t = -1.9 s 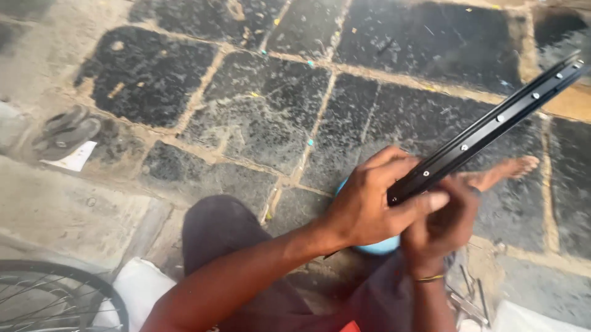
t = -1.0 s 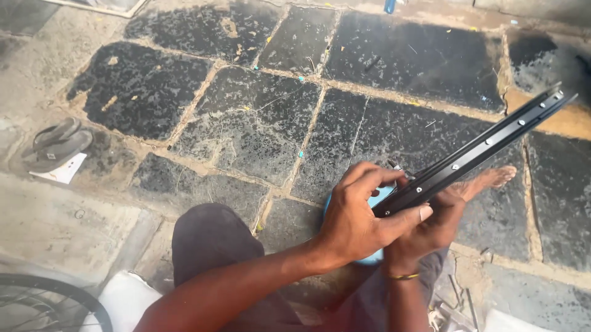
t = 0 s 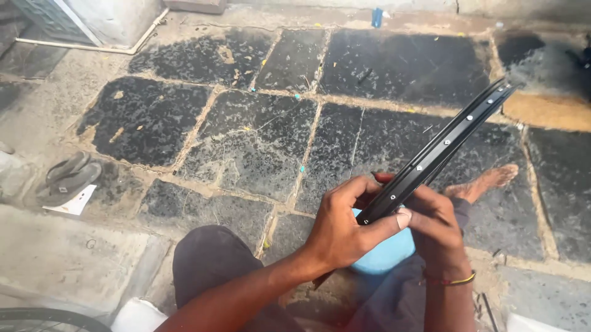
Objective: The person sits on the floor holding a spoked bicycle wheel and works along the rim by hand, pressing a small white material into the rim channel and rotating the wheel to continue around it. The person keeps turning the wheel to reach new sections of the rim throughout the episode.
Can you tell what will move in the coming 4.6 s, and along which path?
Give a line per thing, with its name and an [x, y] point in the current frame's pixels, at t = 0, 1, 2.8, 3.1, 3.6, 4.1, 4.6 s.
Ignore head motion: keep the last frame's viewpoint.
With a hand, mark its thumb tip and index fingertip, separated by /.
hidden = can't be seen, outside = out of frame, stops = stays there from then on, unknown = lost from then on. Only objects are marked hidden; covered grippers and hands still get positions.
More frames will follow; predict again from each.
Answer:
black spoked bicycle wheel: [420, 173] [429, 165] hidden [418, 168] [425, 163] [416, 166] [418, 157]
left hand: [402, 218]/[389, 200] [406, 215]/[405, 191] [402, 235]/[394, 215] [396, 213]/[379, 193] [406, 209]/[399, 166] [406, 217]/[398, 174] [397, 213]/[394, 178]
right hand: [404, 212]/[390, 175] [398, 208]/[418, 194] [412, 164]/[397, 144] [387, 201]/[389, 186] [413, 195]/[431, 178] [403, 194]/[414, 171] [422, 172]/[451, 174]

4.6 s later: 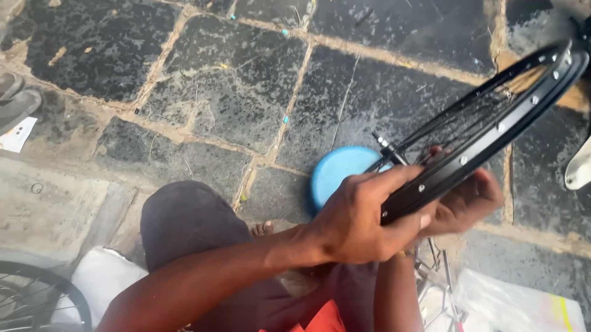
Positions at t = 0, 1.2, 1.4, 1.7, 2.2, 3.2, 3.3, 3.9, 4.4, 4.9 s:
black spoked bicycle wheel: [448, 152] [453, 160] [453, 158] [461, 149] [455, 147] [456, 154] [449, 154] [457, 150] [448, 156] [453, 157]
left hand: [421, 218]/[419, 175] [423, 216]/[423, 163] [422, 213]/[415, 168] [422, 205]/[416, 166] [425, 204]/[418, 161] [427, 211]/[411, 163] [426, 215]/[415, 163] [424, 226]/[417, 182] [429, 218]/[423, 175] [425, 223]/[402, 184]
right hand: [443, 168]/[474, 174] [412, 193]/[439, 184] [402, 180]/[438, 178] [405, 176]/[434, 176] [419, 181]/[441, 173] [397, 191]/[436, 187] [408, 199]/[438, 186] [464, 169]/[466, 160] [414, 203]/[418, 188] [434, 193]/[428, 180]

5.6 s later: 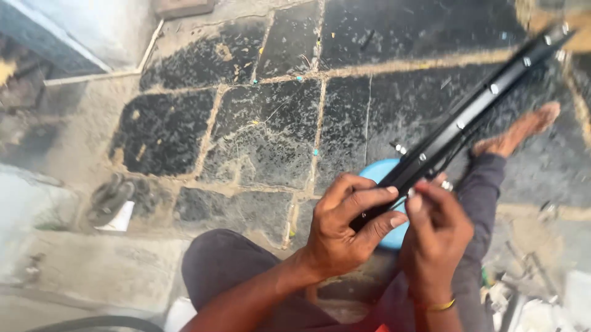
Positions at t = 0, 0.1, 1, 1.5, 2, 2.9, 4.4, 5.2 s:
black spoked bicycle wheel: [443, 148] [451, 145] [429, 149] [420, 150] [426, 155] [421, 142] [420, 151] [419, 152]
left hand: [400, 221]/[391, 194] [405, 223]/[395, 193] [407, 204]/[398, 176] [406, 200]/[389, 164] [404, 210]/[394, 186] [404, 198]/[384, 168] [394, 218]/[372, 170] [401, 213]/[386, 172]
right hand: [416, 198]/[419, 186] [416, 191]/[414, 181] [402, 184]/[427, 183] [391, 178]/[422, 173] [404, 202]/[430, 195] [395, 170]/[420, 165] [413, 198]/[412, 180] [379, 191]/[417, 179]

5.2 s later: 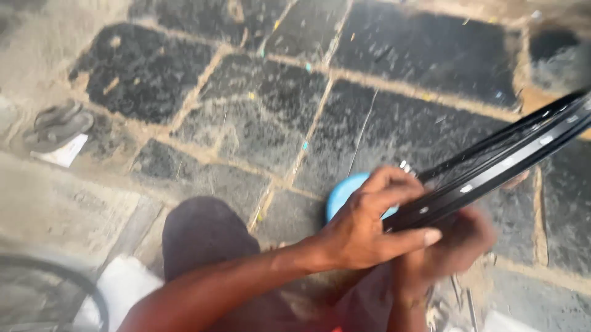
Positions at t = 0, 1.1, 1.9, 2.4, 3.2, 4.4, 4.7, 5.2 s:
black spoked bicycle wheel: [466, 180] [453, 176] [460, 175] [469, 171] [458, 170] [454, 176] [456, 173] [465, 177]
left hand: [432, 235]/[423, 190] [434, 223]/[429, 189] [444, 233]/[422, 201] [437, 244]/[439, 205] [437, 233]/[416, 183] [437, 231]/[429, 194] [434, 225]/[419, 187] [442, 233]/[425, 189]
right hand: [408, 206]/[448, 204] [430, 207]/[467, 185] [426, 219]/[433, 185] [466, 200]/[464, 195] [415, 190]/[447, 197] [443, 212]/[470, 193] [422, 200]/[448, 200] [416, 189]/[448, 192]

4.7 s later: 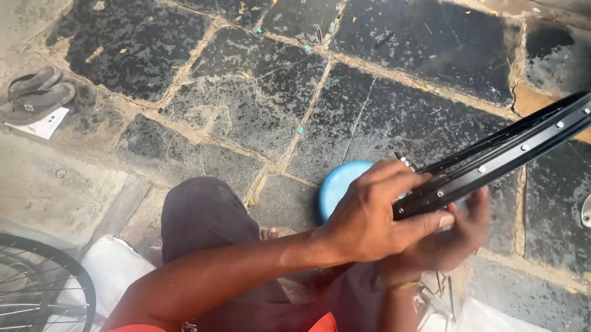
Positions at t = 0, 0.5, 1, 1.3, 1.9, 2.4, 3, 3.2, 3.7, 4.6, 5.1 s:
black spoked bicycle wheel: [466, 175] [475, 180] [468, 171] [464, 170] [472, 178] [469, 184] [467, 171] [474, 180] [479, 183] [473, 183] [482, 182]
left hand: [444, 226]/[428, 186] [450, 234]/[434, 189] [444, 236]/[444, 175] [437, 229]/[436, 173] [445, 245]/[425, 210] [446, 247]/[429, 202] [431, 234]/[425, 201] [441, 243]/[434, 208] [449, 241]/[429, 195] [441, 239]/[428, 192] [448, 249]/[440, 199]
right hand: [427, 200]/[452, 202] [422, 188]/[453, 194] [456, 205]/[494, 168] [440, 202]/[455, 198] [438, 227]/[445, 186] [436, 221]/[432, 200] [476, 202]/[465, 201] [441, 220]/[455, 210] [429, 224]/[435, 203] [421, 207]/[449, 207] [421, 202]/[456, 211]

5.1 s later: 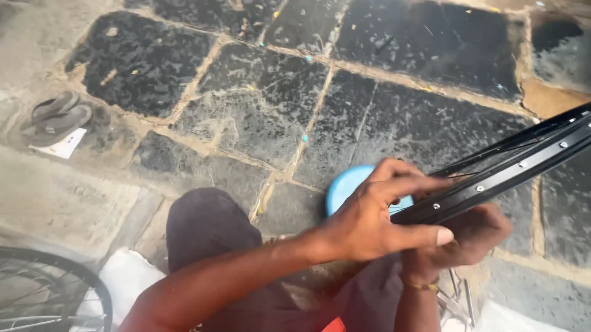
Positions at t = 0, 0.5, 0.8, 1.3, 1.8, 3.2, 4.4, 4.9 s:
black spoked bicycle wheel: [471, 177] [473, 179] [474, 180] [477, 175] [474, 187] [467, 185] [466, 193] [468, 185]
left hand: [441, 242]/[432, 196] [445, 234]/[427, 195] [441, 233]/[430, 188] [441, 242]/[440, 195] [443, 242]/[435, 190] [444, 243]/[430, 210] [447, 250]/[425, 210] [440, 248]/[436, 205]
right hand: [417, 201]/[451, 207] [418, 207]/[452, 191] [434, 217]/[455, 200] [468, 190]/[485, 188] [442, 230]/[449, 208] [443, 229]/[475, 211] [461, 235]/[450, 192] [419, 229]/[449, 230]

